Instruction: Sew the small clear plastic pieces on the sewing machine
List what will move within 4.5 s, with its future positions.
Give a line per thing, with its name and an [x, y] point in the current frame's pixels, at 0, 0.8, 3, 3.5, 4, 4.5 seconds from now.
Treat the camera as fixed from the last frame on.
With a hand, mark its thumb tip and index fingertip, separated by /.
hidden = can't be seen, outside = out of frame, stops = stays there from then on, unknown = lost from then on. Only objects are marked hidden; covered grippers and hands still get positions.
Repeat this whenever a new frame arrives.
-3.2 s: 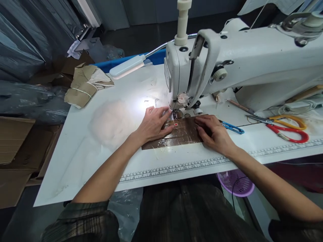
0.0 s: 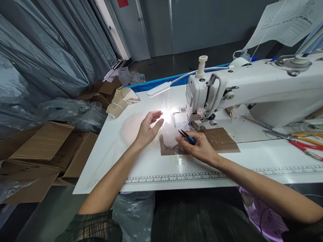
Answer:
blue thread snips: [188, 137] [186, 135] [248, 130] stops
small clear plastic piece: [170, 134] [176, 139] [224, 120] hidden hidden hidden
small clear plastic piece: hidden hidden [182, 137] [182, 137] [182, 137] [174, 129]
left hand: [165, 121]/[164, 115] [180, 140]/[180, 126] [181, 183]/[180, 163] [157, 109]/[155, 113] [165, 97]/[164, 96] [165, 117]/[161, 119]
right hand: [176, 140]/[186, 148] [184, 132]/[184, 144] [236, 100]/[231, 103] [237, 121]/[234, 115] [213, 130]/[209, 131] [212, 134]/[217, 140]

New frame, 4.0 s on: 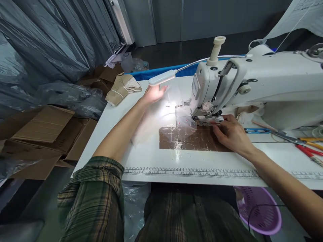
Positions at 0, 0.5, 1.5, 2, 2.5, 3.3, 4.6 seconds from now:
small clear plastic piece: [182, 130] [175, 123] [173, 120] [174, 121] [173, 122] [173, 127] [174, 125]
left hand: [168, 88]/[166, 86] [166, 109]/[162, 111] [168, 108]/[168, 103] [174, 113]/[169, 105] [170, 111]/[165, 105] [161, 116]/[164, 114] [169, 107]/[169, 105]
right hand: [216, 127]/[211, 128] [215, 131]/[218, 138] [181, 106]/[177, 103] [178, 109]/[175, 105] [181, 106]/[173, 105] [173, 150]/[172, 151] [178, 126]/[176, 116]

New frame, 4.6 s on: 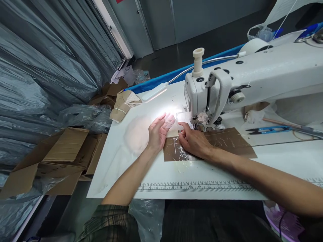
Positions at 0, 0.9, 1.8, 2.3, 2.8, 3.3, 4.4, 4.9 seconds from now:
small clear plastic piece: [177, 134] [178, 139] [175, 149] stops
small clear plastic piece: hidden hidden hidden hidden hidden [159, 116] [170, 119] [173, 123]
left hand: [167, 119]/[167, 116] [182, 129]/[181, 126] [173, 162]/[175, 160] [178, 114]/[172, 113] unknown
right hand: [180, 136]/[178, 125] [181, 129]/[180, 130] [184, 150]/[180, 146] [189, 151]/[183, 150] [187, 151]/[183, 150] [189, 152]/[183, 151] [189, 151]/[183, 149] [188, 149]/[183, 148]

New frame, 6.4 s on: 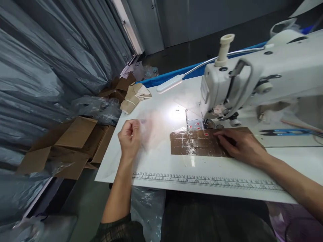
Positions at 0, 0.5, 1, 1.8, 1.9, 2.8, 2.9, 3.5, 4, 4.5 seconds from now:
small clear plastic piece: [187, 143] [201, 140] [201, 139] [197, 138] [197, 139] [190, 141] [190, 141] [190, 141] [190, 141] [202, 142]
left hand: [140, 122]/[144, 125] [196, 134]/[196, 131] [198, 134]/[194, 134] [178, 128]/[179, 121] [185, 129]/[187, 124] [181, 93]/[181, 93] [180, 87]/[180, 88] [167, 104]/[168, 103] [174, 98]/[179, 91] [201, 142]/[205, 140]
right hand: [220, 140]/[213, 137] [223, 138]/[215, 136] [225, 133]/[218, 132] [216, 131]/[213, 128] [217, 130]/[214, 129] [210, 145]/[203, 142] [210, 145]/[203, 142] [211, 145]/[204, 142] [212, 145]/[203, 143] [221, 135]/[211, 133]

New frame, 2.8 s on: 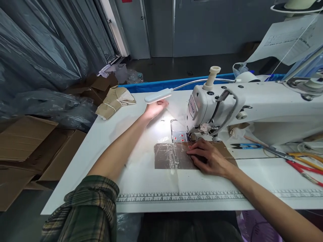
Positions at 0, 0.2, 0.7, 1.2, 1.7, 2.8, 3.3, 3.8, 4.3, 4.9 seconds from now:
small clear plastic piece: [174, 155] [174, 155] [174, 155] [174, 155] [186, 155] [184, 157] [183, 155] [186, 153] [186, 153] [180, 154]
left hand: [167, 105]/[167, 105] [167, 99]/[166, 100] [152, 115]/[154, 113] [160, 109]/[166, 103] [185, 157]/[189, 154] [182, 156]/[186, 144] [181, 150]/[182, 145] [190, 151]/[188, 147] [187, 145]/[182, 152] [190, 146]/[181, 149]
right hand: [193, 159]/[187, 156] [193, 159]/[187, 155] [194, 159]/[188, 155] [195, 158]/[187, 156] [203, 149]/[194, 148] [197, 153]/[198, 156] [195, 150]/[196, 153] [194, 149]/[197, 153] [193, 149]/[196, 153] [189, 154]/[193, 160]

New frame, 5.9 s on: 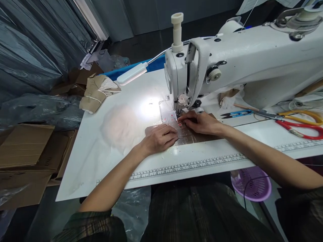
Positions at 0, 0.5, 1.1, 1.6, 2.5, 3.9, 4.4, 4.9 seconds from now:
left hand: [177, 139]/[178, 139] [173, 136]/[176, 136] [174, 138]/[176, 138] [176, 138]/[176, 138] [175, 141]/[173, 128] [173, 134]/[174, 126] [174, 136]/[176, 126] [172, 138]/[173, 126]
right hand: [186, 123]/[178, 123] [188, 130]/[176, 127] [186, 130]/[176, 127] [187, 130]/[176, 127] [188, 136]/[178, 136] stops

